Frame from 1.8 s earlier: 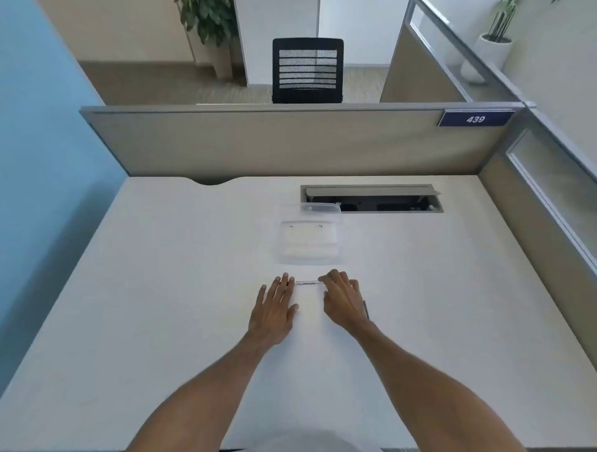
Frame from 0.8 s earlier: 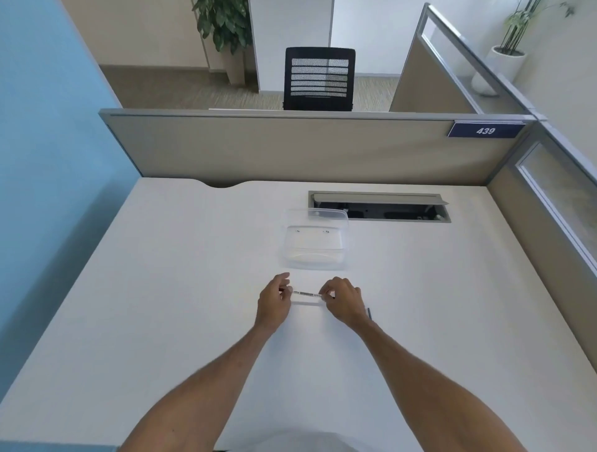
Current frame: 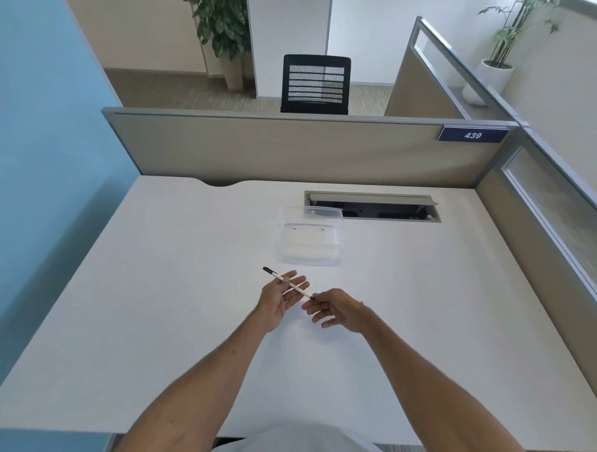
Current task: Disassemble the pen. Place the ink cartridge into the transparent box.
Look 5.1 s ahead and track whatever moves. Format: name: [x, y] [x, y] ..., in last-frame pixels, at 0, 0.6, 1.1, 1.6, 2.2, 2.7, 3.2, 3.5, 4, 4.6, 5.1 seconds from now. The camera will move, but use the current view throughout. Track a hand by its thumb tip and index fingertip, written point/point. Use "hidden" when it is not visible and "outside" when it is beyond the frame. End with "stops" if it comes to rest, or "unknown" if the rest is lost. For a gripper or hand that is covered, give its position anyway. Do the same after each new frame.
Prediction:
white pen with black tip: [288, 283] [292, 279] [283, 272] [285, 273] [288, 267] [280, 259] [277, 268] [275, 270] [278, 268] [275, 271] [286, 268]
short black pen end cap: [311, 298] [308, 302] [305, 299] [302, 297] hidden hidden [293, 289] [318, 289] [338, 286] [338, 285] hidden
left hand: [289, 282]/[296, 280] [294, 275]/[303, 275] [288, 271]/[295, 271] [286, 270]/[295, 267] [294, 272]/[306, 273] [283, 263]/[294, 264] [277, 269]/[283, 265] [281, 276]/[281, 271] [285, 275]/[286, 270] [283, 280]/[280, 273] [284, 275]/[287, 272]
right hand: [316, 297]/[306, 311] [307, 303]/[295, 312] [302, 292]/[302, 310] [304, 294]/[292, 305] [302, 288]/[295, 294] [303, 292]/[294, 298] [303, 299]/[294, 302] [325, 299]/[321, 300] [344, 291]/[347, 293] [343, 286]/[346, 291] [339, 290]/[337, 294]

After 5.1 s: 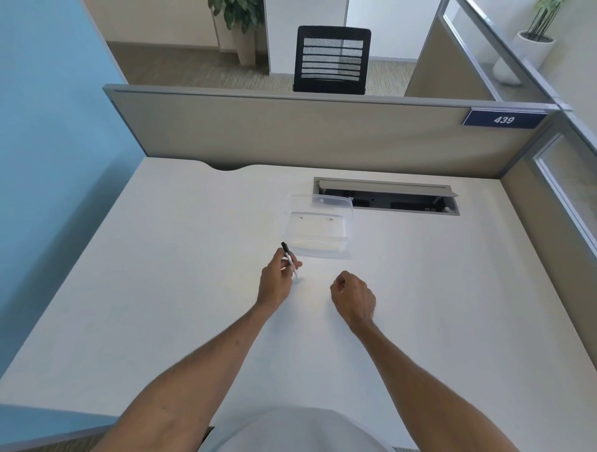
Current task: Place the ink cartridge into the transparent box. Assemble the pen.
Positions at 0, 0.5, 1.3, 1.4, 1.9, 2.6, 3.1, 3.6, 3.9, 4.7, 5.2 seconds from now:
white pen with black tip: [290, 261] [289, 256] [258, 248] [259, 251] [261, 247] [268, 242] [271, 242] [273, 258] [289, 271] [306, 284] [298, 278]
thin dark ink cartridge: hidden [302, 279] [297, 281] [297, 281] [295, 274] [304, 222] [289, 225] stops
thin dark ink cartridge: [369, 312] [369, 312] [369, 312] [369, 312] [369, 312] [369, 312] [369, 312] [369, 312] [369, 312] [374, 311] [350, 281]
left hand: [288, 268]/[291, 264] [287, 260]/[289, 253] [262, 256]/[260, 247] [262, 256]/[261, 249] [264, 253]/[265, 247] [271, 247]/[271, 242] [274, 247]/[275, 242] [275, 261]/[277, 258] [291, 271]/[295, 270] [311, 287]/[310, 283] [302, 279]/[304, 276]
right hand: [345, 285]/[343, 289] [348, 284]/[344, 288] [315, 277]/[314, 278] [308, 276]/[309, 274] [309, 273]/[306, 276] [310, 215]/[316, 215] [321, 211]/[318, 213] [357, 237]/[351, 239] [380, 284]/[376, 290] [379, 316]/[381, 318] [353, 282]/[352, 280]

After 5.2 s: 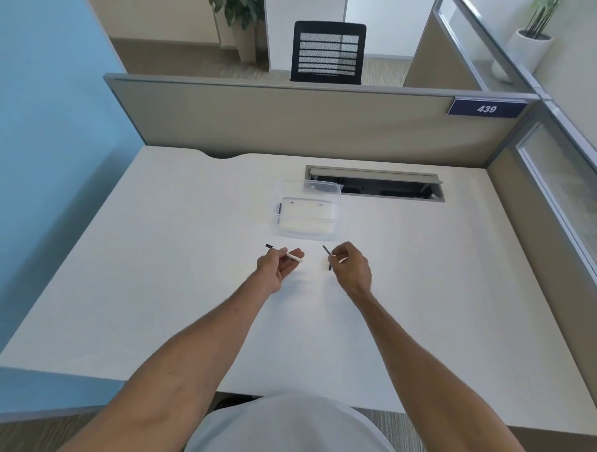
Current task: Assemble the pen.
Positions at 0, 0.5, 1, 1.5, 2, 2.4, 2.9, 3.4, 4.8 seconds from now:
white pen with black tip: [285, 253] [269, 246] [267, 245] [269, 245] [268, 244] [265, 244] [269, 244] [274, 236] [275, 238]
short black pen end cap: [330, 265] [330, 265] [330, 265] [330, 265] [330, 265] [330, 265] [331, 262] [320, 254] [301, 246]
thin dark ink cartridge: [330, 253] [293, 248] [288, 250] [288, 247] hidden hidden hidden hidden hidden
left hand: [288, 255]/[290, 252] [269, 249]/[268, 244] [267, 248]/[267, 243] [268, 247]/[269, 243] [269, 245]/[269, 241] [270, 246]/[270, 242] [275, 246]/[275, 241] [278, 237]/[278, 234] [279, 240]/[279, 236]
right hand: [336, 258]/[336, 256] [301, 253]/[301, 252] [298, 255]/[297, 253] [292, 249]/[293, 247] [305, 254]/[294, 245] [344, 267]/[335, 255] [334, 267]/[338, 265] [329, 257]/[329, 257] [311, 249]/[310, 247]

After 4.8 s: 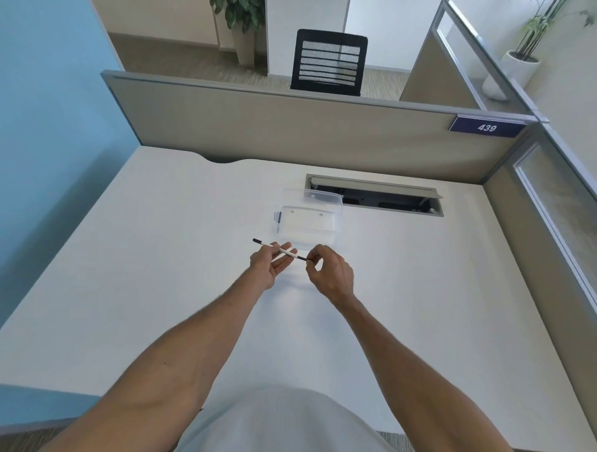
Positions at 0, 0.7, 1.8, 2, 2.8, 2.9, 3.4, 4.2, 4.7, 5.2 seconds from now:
white pen with black tip: [276, 249] [283, 249] [326, 261] [331, 264] [336, 267] [337, 266] [338, 263] [310, 266] stops
short black pen end cap: [302, 258] [308, 259] [353, 245] [360, 248] [367, 247] [368, 246] hidden hidden hidden hidden
left hand: [281, 252]/[280, 247] [288, 252]/[287, 248] [321, 266]/[323, 270] [326, 271]/[327, 272] [328, 271]/[333, 278] [329, 272]/[334, 278] [327, 269]/[330, 276] [286, 266]/[287, 263] [286, 262]/[290, 257] [287, 263]/[290, 259]
right hand: [314, 262]/[312, 260] [311, 263]/[313, 257] [352, 240]/[344, 245] [367, 242]/[344, 242] [358, 244]/[361, 259] [358, 245]/[363, 259] [361, 245]/[359, 255] [333, 269]/[331, 266] stops

